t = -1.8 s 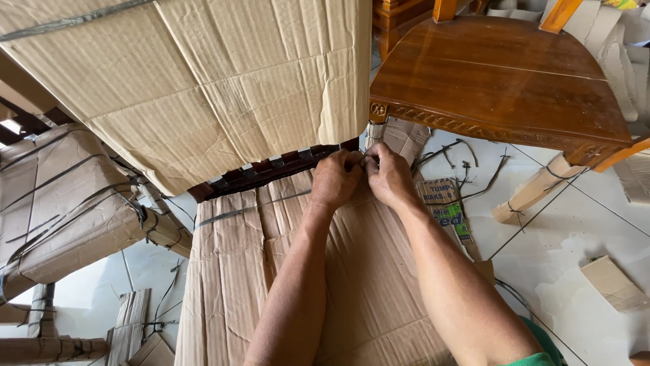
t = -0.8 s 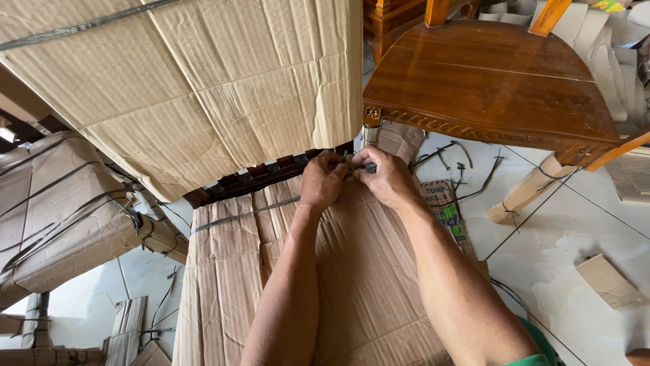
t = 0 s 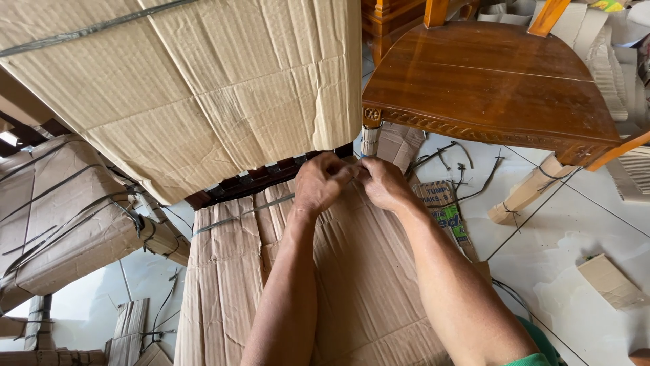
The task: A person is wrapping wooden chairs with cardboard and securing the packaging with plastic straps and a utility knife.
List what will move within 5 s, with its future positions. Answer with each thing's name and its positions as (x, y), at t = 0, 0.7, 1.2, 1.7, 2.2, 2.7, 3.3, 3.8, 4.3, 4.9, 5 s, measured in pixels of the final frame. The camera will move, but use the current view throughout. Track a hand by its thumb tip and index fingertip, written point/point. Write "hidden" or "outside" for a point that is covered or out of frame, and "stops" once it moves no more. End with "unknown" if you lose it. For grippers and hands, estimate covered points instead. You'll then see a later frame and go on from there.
long dark plastic strap: (511, 292) (511, 292) (511, 292) (511, 292) (511, 292) (511, 292) (511, 292) (513, 293) (397, 214) stops
left hand: (349, 175)/(350, 172) (345, 178)/(350, 178) (363, 174)/(363, 177) (363, 165)/(366, 171) (362, 166)/(359, 175) (355, 168)/(354, 173) (361, 161)/(359, 168) (363, 176)/(365, 169) (365, 172)/(365, 172) (356, 172)/(359, 170) (355, 175)/(356, 170)
right hand: (357, 176)/(353, 177) (367, 172)/(366, 169) (377, 172)/(379, 175) (392, 151)/(389, 164) (393, 159)/(388, 169) (390, 135)/(381, 144) (399, 157)/(387, 162) (367, 138)/(366, 149) (367, 161)/(366, 159) (361, 175)/(363, 176) (360, 178)/(363, 177)

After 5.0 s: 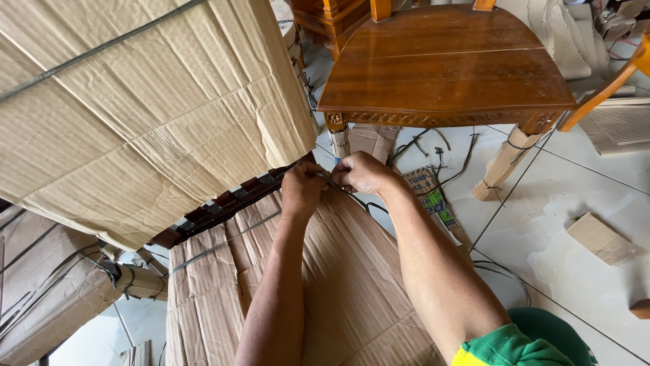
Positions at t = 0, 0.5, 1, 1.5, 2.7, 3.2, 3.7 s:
dark plastic strap: (253, 226) (254, 225) (255, 226) (253, 228) (249, 228) (253, 229) (243, 235)
long dark plastic strap: (376, 207) (377, 209) (376, 209) (375, 210) (490, 266) (491, 264) (426, 240)
left hand: (323, 179)/(325, 174) (328, 181)/(322, 173) (324, 175)/(318, 178) (328, 181)/(324, 178) (318, 183)/(317, 180) (327, 184)/(326, 180) (309, 180)/(303, 175)
right hand: (331, 180)/(334, 179) (339, 176)/(330, 174) (343, 177)/(330, 175) (328, 169)/(324, 171) (334, 165)/(333, 165) (321, 165)/(324, 171) (315, 173)/(325, 157)

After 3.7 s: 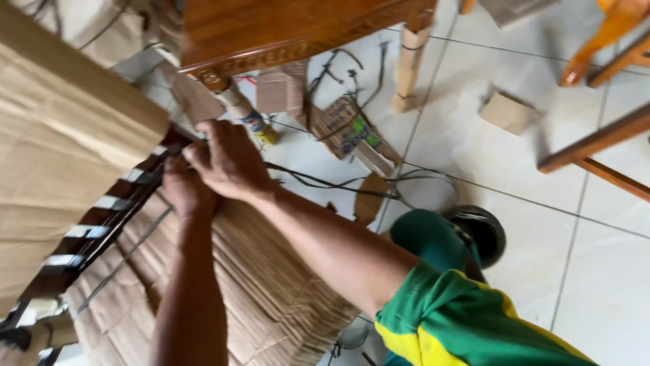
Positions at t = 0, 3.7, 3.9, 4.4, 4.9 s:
red utility knife: hidden hidden hidden (349, 359) (328, 267)
dark plastic strap: (137, 244) hidden hidden (115, 241) (115, 241)
long dark plastic strap: (330, 185) hidden hidden hidden (409, 243)
left hand: (203, 158)/(194, 155) (195, 313)/(176, 295) (183, 324)/(160, 296) (197, 319)/(180, 286) (227, 200)/(195, 180)
right hand: (190, 151)/(199, 130) (333, 343)/(325, 340) (336, 344)/(326, 342) (375, 358)/(363, 340) (305, 260)/(296, 245)

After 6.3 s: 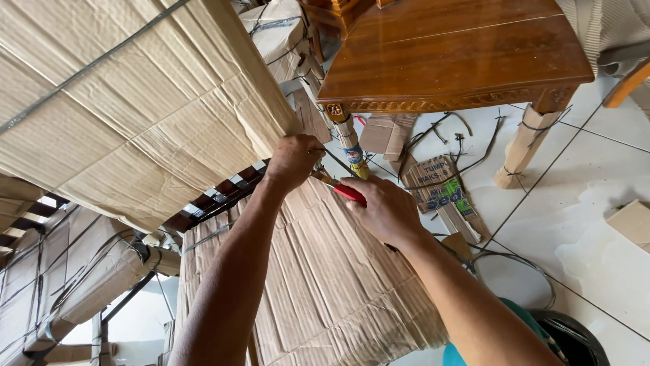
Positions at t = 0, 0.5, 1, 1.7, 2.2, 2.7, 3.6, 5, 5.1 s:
red utility knife: (348, 192) (343, 183) (344, 175) (300, 297) (276, 332) (281, 333) stops
long dark plastic strap: (467, 249) (464, 250) (452, 231) (268, 264) (222, 323) (198, 363) (224, 327) (234, 305) (242, 329)
left hand: (321, 157)/(324, 153) (321, 160)/(321, 163) (321, 164)/(320, 164) (198, 275)/(199, 274) (188, 311)/(194, 309) (177, 324)/(183, 322) (184, 348)/(203, 300) (219, 344)/(235, 337) (240, 346)/(252, 338)
right hand: (353, 203)/(342, 183) (345, 191)/(334, 170) (350, 185)/(341, 168) (320, 295)/(310, 278) (299, 299)/(296, 295) (311, 262)/(297, 242) (278, 295)/(284, 299) (276, 291)/(231, 278) (257, 347)/(224, 305)

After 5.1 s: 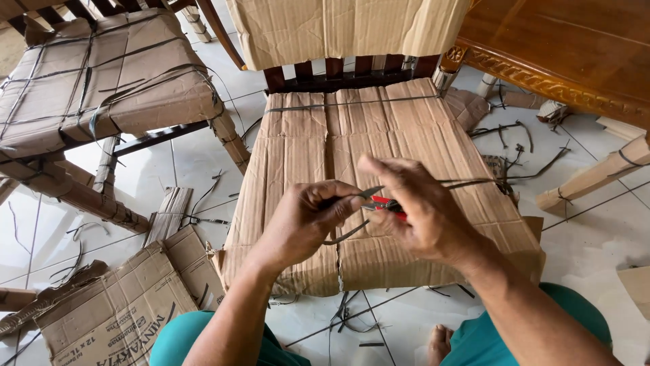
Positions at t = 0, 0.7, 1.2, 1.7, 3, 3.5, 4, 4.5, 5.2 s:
long dark plastic strap: (374, 190) (398, 148) (383, 162) (350, 159) (334, 187) (364, 183) (369, 165) (366, 163) (358, 155)
left hand: (357, 207)/(365, 208) (268, 182)/(273, 181) (225, 198)/(227, 192) (134, 202)/(135, 197) (201, 232)/(199, 228) (231, 236)/(235, 237) (242, 239)/(241, 227) (245, 241)/(248, 232) (224, 224)/(234, 225)
right hand: (369, 216)/(369, 161) (557, 115)/(537, 136) (576, 127)/(552, 141) (550, 125)/(542, 130) (474, 201)/(465, 200) (544, 215)/(540, 205) (440, 225)/(437, 201) (445, 223)/(441, 203) (446, 221)/(443, 202)

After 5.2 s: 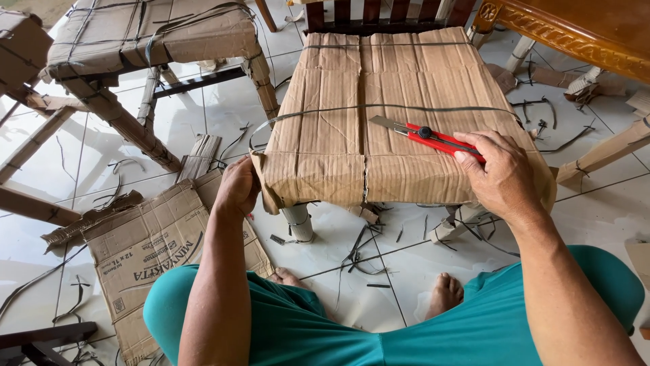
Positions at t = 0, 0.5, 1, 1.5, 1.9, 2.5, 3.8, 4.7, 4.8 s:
long dark plastic strap: (384, 105) (386, 101) (385, 98) (384, 99) (383, 98) (383, 94) (403, 122) (398, 137) (398, 139)
left hand: (258, 158)/(266, 160) (258, 150)/(263, 156) (266, 151)/(271, 154) (255, 148)/(263, 157) (255, 146)/(263, 152) (259, 147)/(263, 150) (284, 136)/(281, 134) (399, 244)/(399, 252) (395, 239)/(397, 250)
right hand: (461, 154)/(460, 138) (463, 153)/(461, 138) (462, 153)/(467, 132) (467, 154)/(467, 136) (479, 158)/(477, 148) (355, 245)/(361, 218) (415, 245)/(412, 278) (551, 276)/(540, 276) (563, 274)/(550, 274)

